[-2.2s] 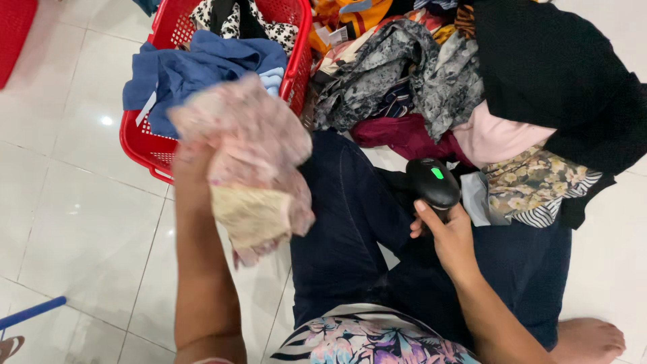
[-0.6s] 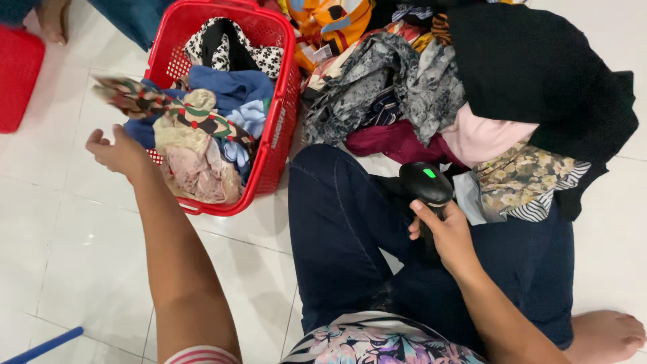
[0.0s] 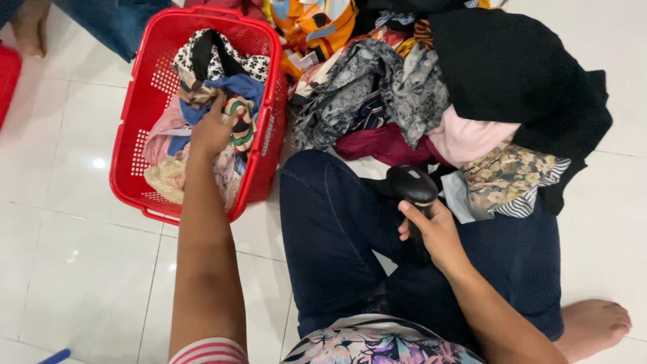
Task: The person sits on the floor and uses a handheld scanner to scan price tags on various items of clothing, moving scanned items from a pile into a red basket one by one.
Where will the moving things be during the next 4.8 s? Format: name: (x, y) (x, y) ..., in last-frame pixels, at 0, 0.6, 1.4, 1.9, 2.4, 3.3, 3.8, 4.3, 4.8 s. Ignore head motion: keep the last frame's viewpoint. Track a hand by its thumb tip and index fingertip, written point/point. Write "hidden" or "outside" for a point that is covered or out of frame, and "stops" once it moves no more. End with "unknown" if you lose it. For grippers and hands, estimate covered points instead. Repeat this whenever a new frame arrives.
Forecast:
black handheld barcode scanner: (412, 190) (419, 185) (417, 188) (424, 189) (425, 186) (398, 214) (371, 242) (374, 243) (405, 214)
green, red and beige patterned garment: (238, 119) (218, 101) stops
blue garment with flower motif: (207, 103) (234, 85) stops
grey mottled garment: (369, 89) (391, 85) (257, 201) (365, 217) (365, 220) (355, 224) (335, 218) (332, 221) (364, 235)
left hand: (243, 112)/(226, 94) (352, 118)/(335, 74) (102, 312)/(107, 314) (370, 316)/(388, 316) (305, 174)/(300, 173) (322, 180)/(316, 181) (328, 196)/(317, 194) (327, 198)/(320, 194) (378, 219)/(371, 164)
right hand: (403, 209)/(405, 211) (407, 204)/(410, 205) (407, 206)/(411, 207) (413, 208)/(416, 210) (412, 207)/(414, 207) (390, 243)/(405, 217) (376, 273)/(379, 250) (378, 273)/(380, 253) (391, 243)/(406, 219)

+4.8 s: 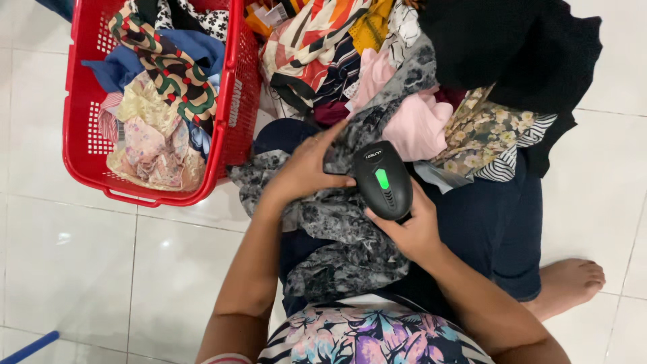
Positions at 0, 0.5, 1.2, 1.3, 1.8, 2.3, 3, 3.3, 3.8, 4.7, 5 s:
black handheld barcode scanner: (382, 182) (411, 167) (399, 162) (399, 164) (392, 163) (375, 186) (339, 249) (343, 247) (344, 254) stops
grey mottled garment: (329, 207) (260, 195) (297, 183) (286, 175) (157, 43) (169, 44) (165, 54) stops
light pink top with white lace: (412, 121) (412, 121) (412, 121) (412, 121) (412, 121) (412, 121) (382, 142) (274, 73) (322, 165) (256, 145) (270, 143)
left hand: (355, 189)/(346, 130) (250, 251)/(255, 224) (293, 201)/(287, 169) (263, 185)/(252, 154) (149, 66)/(95, 34) (197, 75)/(186, 57) (356, 138)/(359, 118) (202, 111)/(198, 51) (264, 231)/(267, 232) (118, 143)/(92, 135) (290, 177)/(276, 159)
right hand: (367, 213)/(383, 188) (393, 198)/(405, 194) (384, 195)/(391, 190) (385, 197)/(393, 193) (381, 199)/(390, 194) (368, 221)/(373, 213) (361, 271)/(355, 248) (364, 270)/(347, 243) (366, 274)/(354, 249) stops

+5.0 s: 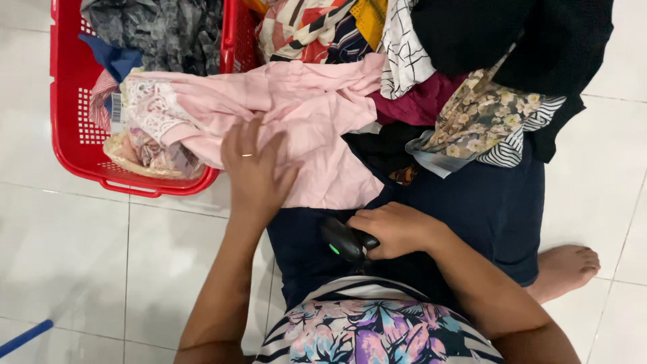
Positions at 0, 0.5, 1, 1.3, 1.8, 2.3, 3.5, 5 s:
black handheld barcode scanner: (346, 241) (354, 247) (355, 249) (361, 254) (377, 180) (375, 220) (417, 161) (393, 143)
light pink top with white lace: (273, 126) (262, 141) (263, 139) (256, 150) (251, 167) (274, 144) (281, 136) (98, 116)
left hand: (293, 163)/(278, 144) (274, 224)/(283, 213) (242, 197)/(224, 180) (241, 190)/(261, 185) (223, 87)/(254, 78) (240, 103)/(250, 75) (344, 155)/(317, 98) (141, 140)/(138, 139)
right hand: (370, 262)/(360, 240) (364, 261)/(371, 245) (367, 265)/(362, 250) (372, 268)/(356, 253) (371, 217)/(358, 198) (374, 257)/(349, 219) (401, 194)/(390, 179) (381, 163)/(382, 163)

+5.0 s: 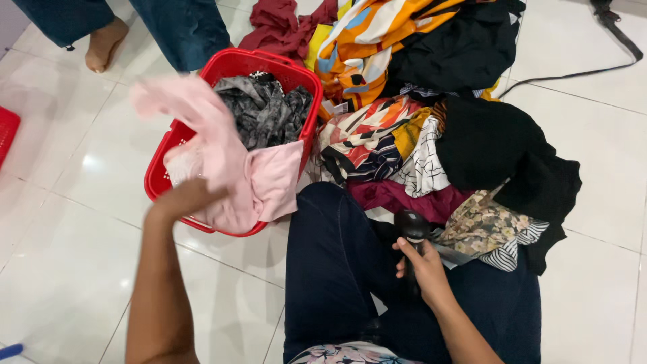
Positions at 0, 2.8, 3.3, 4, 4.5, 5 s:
black handheld barcode scanner: (412, 232) (427, 239) (473, 210) (542, 166) (470, 208) (363, 262)
light pink top with white lace: (227, 162) (246, 139) stops
black garment: (505, 157) (529, 191) (477, 176) (413, 157) (435, 154) (480, 163)
left hand: (225, 185)/(216, 184) (388, 259)/(385, 238) unknown
right hand: (401, 245)/(400, 246) (430, 242)/(406, 249) unknown

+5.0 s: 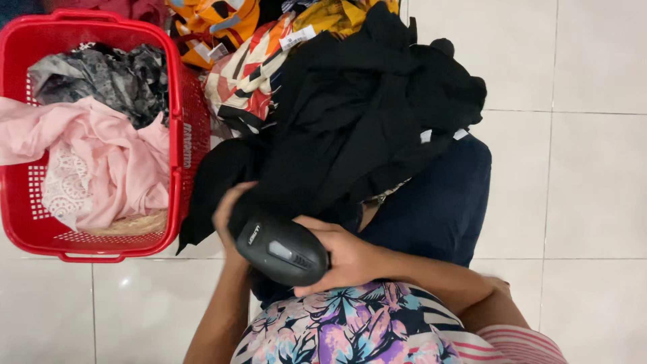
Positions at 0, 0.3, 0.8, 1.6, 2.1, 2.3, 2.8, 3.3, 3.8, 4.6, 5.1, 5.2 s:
black handheld barcode scanner: (280, 250) (315, 205) (319, 180) (319, 182) (318, 183) (316, 179) (315, 182) (316, 188) (314, 186) (323, 190) (331, 183) (334, 171)
black garment: (349, 126) (265, 163) (291, 159) (289, 162) (289, 160) (287, 162) (285, 162) (287, 167) (282, 169) (282, 166) (287, 167) (290, 161)
left hand: (262, 185)/(235, 156) (107, 242)/(57, 211) (296, 137)/(299, 132) (258, 104)/(233, 89) (253, 114)/(250, 115) (261, 121)/(259, 116) (258, 120)/(258, 115) (256, 163)/(247, 147) (258, 153)/(257, 145) (262, 148)/(263, 148) (283, 159)/(255, 120) (284, 165)/(268, 134)
right hand: (298, 296)/(283, 255) (321, 247)/(317, 224) (313, 204)/(324, 195) (314, 205)/(326, 195) (313, 208)/(326, 192) (314, 208)/(326, 192) (313, 209)/(323, 195) (317, 214)/(322, 206) (316, 218)/(320, 214) (326, 226)/(338, 220) (331, 218)/(339, 212) (332, 201)/(338, 201)

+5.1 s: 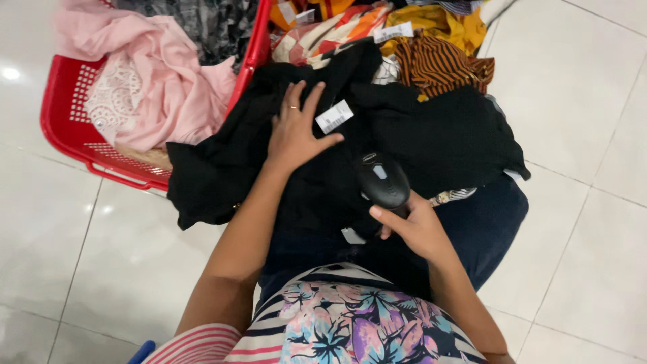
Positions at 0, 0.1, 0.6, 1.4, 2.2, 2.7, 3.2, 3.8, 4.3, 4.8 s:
black handheld barcode scanner: (383, 182) (388, 171) (442, 159) (445, 152) (415, 150) (400, 149) (394, 149) (400, 147) stops
black garment: (339, 152) (340, 147) (332, 163) (310, 161) (159, 84) (172, 79) (145, 79) (164, 83) (144, 62) (149, 69)
left hand: (337, 143)/(324, 96) (332, 149)/(328, 113) (277, 170)/(285, 176) (206, 190)/(190, 159) (166, 81)/(148, 77) (232, 142)/(234, 123) (157, 77)/(143, 62) (169, 131)/(170, 148) (201, 94)/(194, 90) (235, 120)/(225, 122)
right hand: (373, 215)/(380, 212) (376, 200)/(380, 201) (433, 163)/(424, 154) (433, 161)/(425, 153) (398, 163)/(393, 168) (382, 165)/(386, 167) (378, 167)/(383, 163) (384, 166)/(383, 166) (391, 160)/(387, 164) (388, 161)/(381, 166)

